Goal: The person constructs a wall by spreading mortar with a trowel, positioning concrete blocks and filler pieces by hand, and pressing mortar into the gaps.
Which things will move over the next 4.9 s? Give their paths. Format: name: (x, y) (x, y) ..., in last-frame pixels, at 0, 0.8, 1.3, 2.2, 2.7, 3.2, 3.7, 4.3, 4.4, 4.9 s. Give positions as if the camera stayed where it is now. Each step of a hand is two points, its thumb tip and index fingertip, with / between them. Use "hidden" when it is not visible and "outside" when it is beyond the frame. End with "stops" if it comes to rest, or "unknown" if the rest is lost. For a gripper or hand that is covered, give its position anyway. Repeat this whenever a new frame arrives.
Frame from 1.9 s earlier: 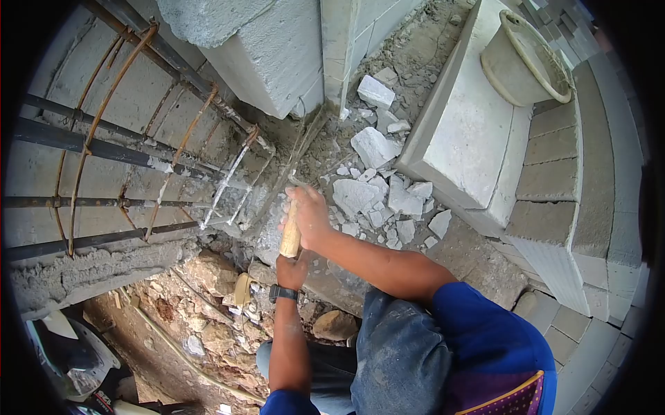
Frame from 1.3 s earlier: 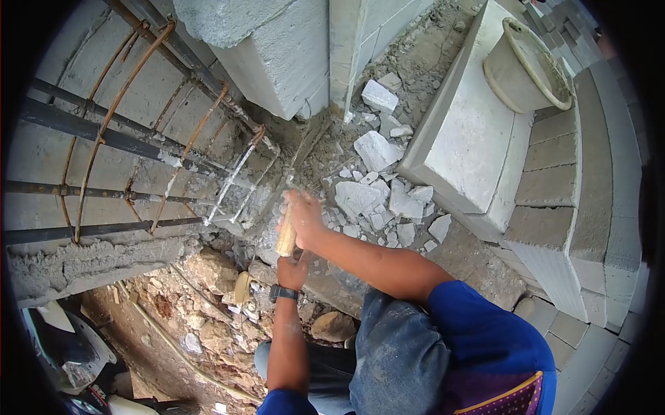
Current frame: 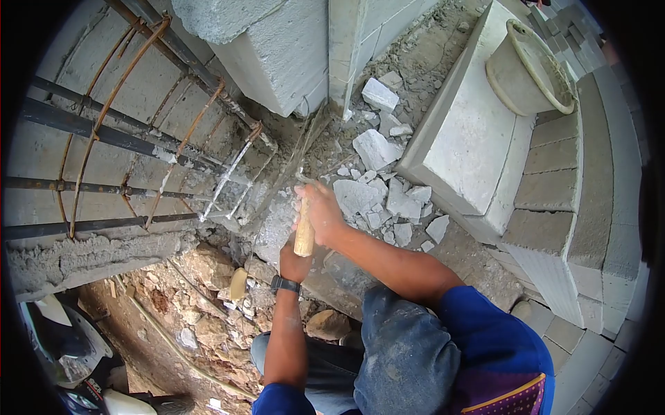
steel trowel with wooden handle: (304, 187) (310, 183) (323, 187) (390, 187) (415, 197) (427, 191) (495, 254) hidden hidden hidden
left hand: (313, 246)/(307, 232) (311, 243)/(307, 231) (319, 239)/(313, 227) (325, 219)/(318, 211) (322, 221)/(312, 210) (329, 216)/(317, 202) (413, 364)/(396, 336) unknown
right hand: (299, 187)/(299, 193) (306, 190)/(304, 193) (321, 200)/(319, 205) (402, 227)/(405, 229) (427, 233)/(431, 238) (441, 223)/(443, 230) (505, 331)/(494, 333) unknown

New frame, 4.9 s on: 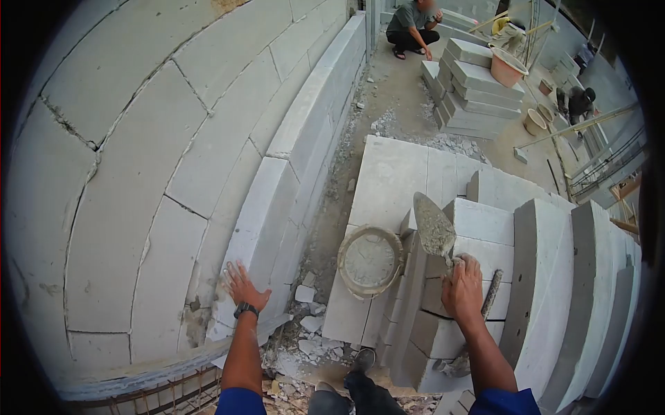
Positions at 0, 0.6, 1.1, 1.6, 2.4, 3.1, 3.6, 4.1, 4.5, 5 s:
steel trowel with wooden handle: (437, 234) (435, 234) (439, 237) (439, 241) (437, 240) (285, 150) (228, 303) (228, 311) (261, 264) (403, 210)
left hand: (269, 291)/(236, 260) (268, 286)/(234, 258) (263, 283)/(235, 259) (228, 283)/(209, 303) (269, 256)/(230, 235) (283, 289)/(248, 275) (271, 362)/(243, 360) (229, 362)/(215, 345) (271, 382)/(241, 383) (255, 326)/(244, 326)
right hand: (447, 278)/(457, 263) (446, 275)/(455, 260) (450, 276)/(457, 259) (447, 276)/(455, 258) (447, 275)/(455, 258) (293, 174)/(300, 165) (254, 322)/(253, 308) (261, 327)/(253, 315) (290, 290)/(292, 276) (416, 270)/(430, 251)

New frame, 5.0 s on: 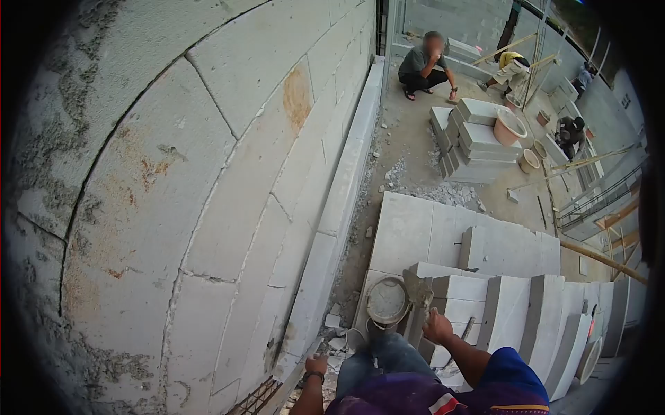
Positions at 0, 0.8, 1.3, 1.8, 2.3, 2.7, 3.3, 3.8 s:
steel trowel with wooden handle: (420, 293) (489, 295) (483, 247) (501, 198) (516, 237) (540, 238) (578, 232) (596, 240)
left hand: (329, 356)/(317, 356) (358, 286)/(343, 259) (360, 259)/(342, 255) (419, 141)/(412, 143) (442, 172)/(439, 168) (483, 165)/(479, 163) (509, 172)/(505, 171) (567, 181)/(566, 179)
right hand: (425, 325)/(432, 314) (483, 322)/(488, 319) (479, 268)/(485, 270) (492, 209)/(496, 218) (502, 237)/(503, 249) (530, 232)/(529, 243) (570, 223)/(568, 233) (590, 228)/(589, 236)

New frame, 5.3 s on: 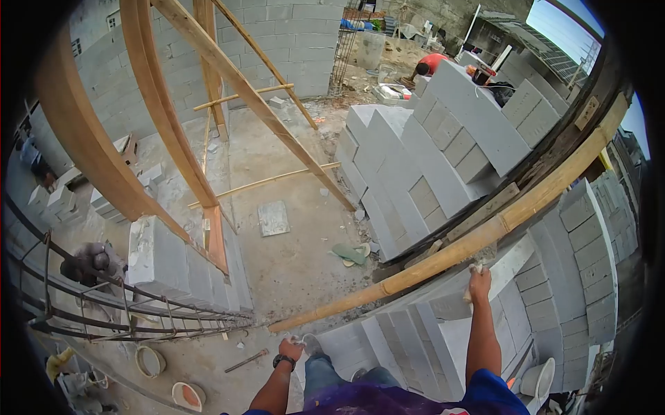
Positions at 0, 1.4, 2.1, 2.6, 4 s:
steel trowel with wooden handle: (482, 255) (491, 257) (527, 266) (478, 148) (461, 196)
left hand: (305, 344)/(295, 339) (210, 241)/(171, 220) (186, 236)/(152, 219) (179, 236)/(148, 220) (164, 225)/(133, 219)
right hand: (472, 267)/(476, 271) (480, 267)/(483, 271) (498, 272)/(498, 276) (470, 192)/(476, 194) (464, 231)/(475, 224)

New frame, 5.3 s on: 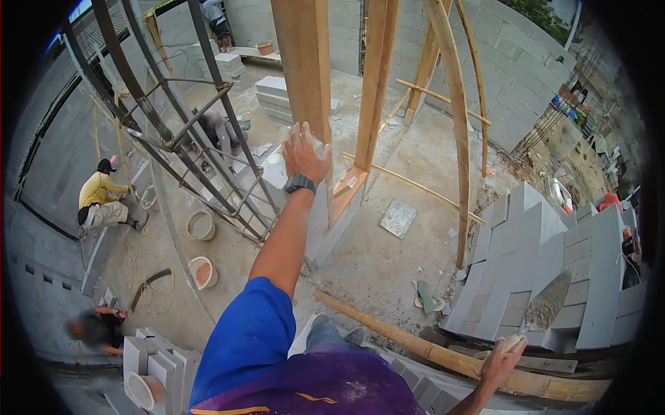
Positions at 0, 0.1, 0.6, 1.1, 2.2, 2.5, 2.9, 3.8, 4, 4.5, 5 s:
steel trowel with wooden handle: (542, 309) (523, 281) (314, 198) (311, 169) (298, 165) (302, 166) (304, 162) (305, 159) (305, 161) (294, 161) (296, 150)
left hand: (330, 148)/(303, 123) (333, 172)/(308, 144) (231, 260)/(233, 257) (242, 172)/(252, 165) (270, 180)/(280, 167) (273, 180)/(279, 170) (269, 176)/(276, 163) stops
right hand: (504, 338)/(519, 336) (477, 323)/(495, 316) (336, 237)/(336, 221) (332, 201)/(331, 190) (328, 202)/(326, 189) (330, 200)/(331, 188) (333, 200)/(335, 185) (333, 196)/(335, 185) (332, 198)/(334, 187) (320, 189)/(319, 177) (324, 185)/(327, 184)

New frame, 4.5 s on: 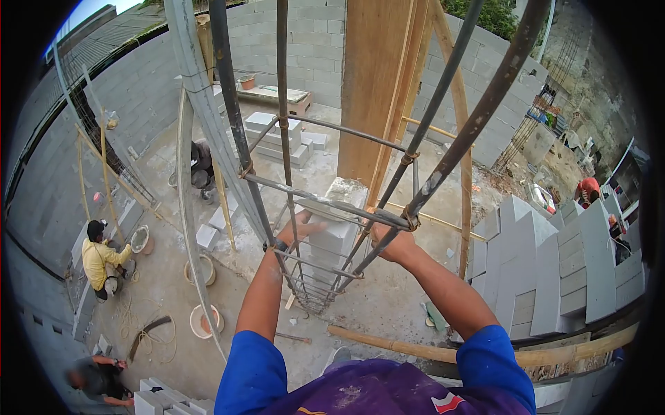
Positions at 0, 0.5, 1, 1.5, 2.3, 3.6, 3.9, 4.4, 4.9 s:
steel trowel with wooden handle: (348, 210) (350, 199) (362, 191) (362, 193) (348, 208) (355, 206) (365, 196) (358, 203) (364, 192)
right hand: (378, 236)/(375, 224) (383, 232)/(384, 230) (393, 226)/(391, 214) (383, 228)/(385, 218) (378, 244)/(378, 231) (384, 236)/(385, 230) (395, 229)/(396, 220) (388, 230)/(386, 223) (395, 227)/(397, 219)

